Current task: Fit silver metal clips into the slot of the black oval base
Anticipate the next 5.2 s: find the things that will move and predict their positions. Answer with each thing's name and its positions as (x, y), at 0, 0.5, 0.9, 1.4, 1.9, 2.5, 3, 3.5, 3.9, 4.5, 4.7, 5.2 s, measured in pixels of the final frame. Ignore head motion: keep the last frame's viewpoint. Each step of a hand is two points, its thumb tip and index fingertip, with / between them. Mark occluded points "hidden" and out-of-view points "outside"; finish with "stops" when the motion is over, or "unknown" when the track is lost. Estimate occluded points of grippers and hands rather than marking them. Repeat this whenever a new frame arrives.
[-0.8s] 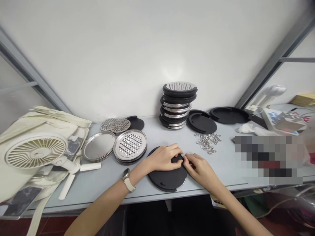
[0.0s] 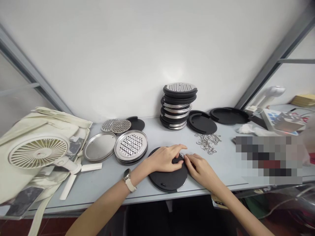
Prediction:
left hand: (181, 162)/(186, 149) (182, 162)/(181, 156) (182, 163)/(182, 156) (182, 162)/(182, 158) stops

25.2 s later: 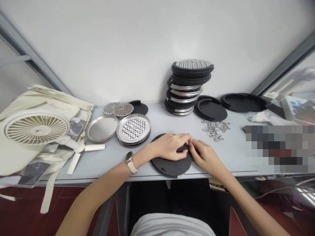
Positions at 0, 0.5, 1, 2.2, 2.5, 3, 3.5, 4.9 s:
right hand: (189, 144)/(188, 150) (189, 146)/(193, 154) (189, 146)/(193, 154) (189, 146)/(195, 155) (189, 146)/(195, 155) (189, 146)/(195, 156) (188, 145)/(191, 155) (188, 146)/(193, 155)

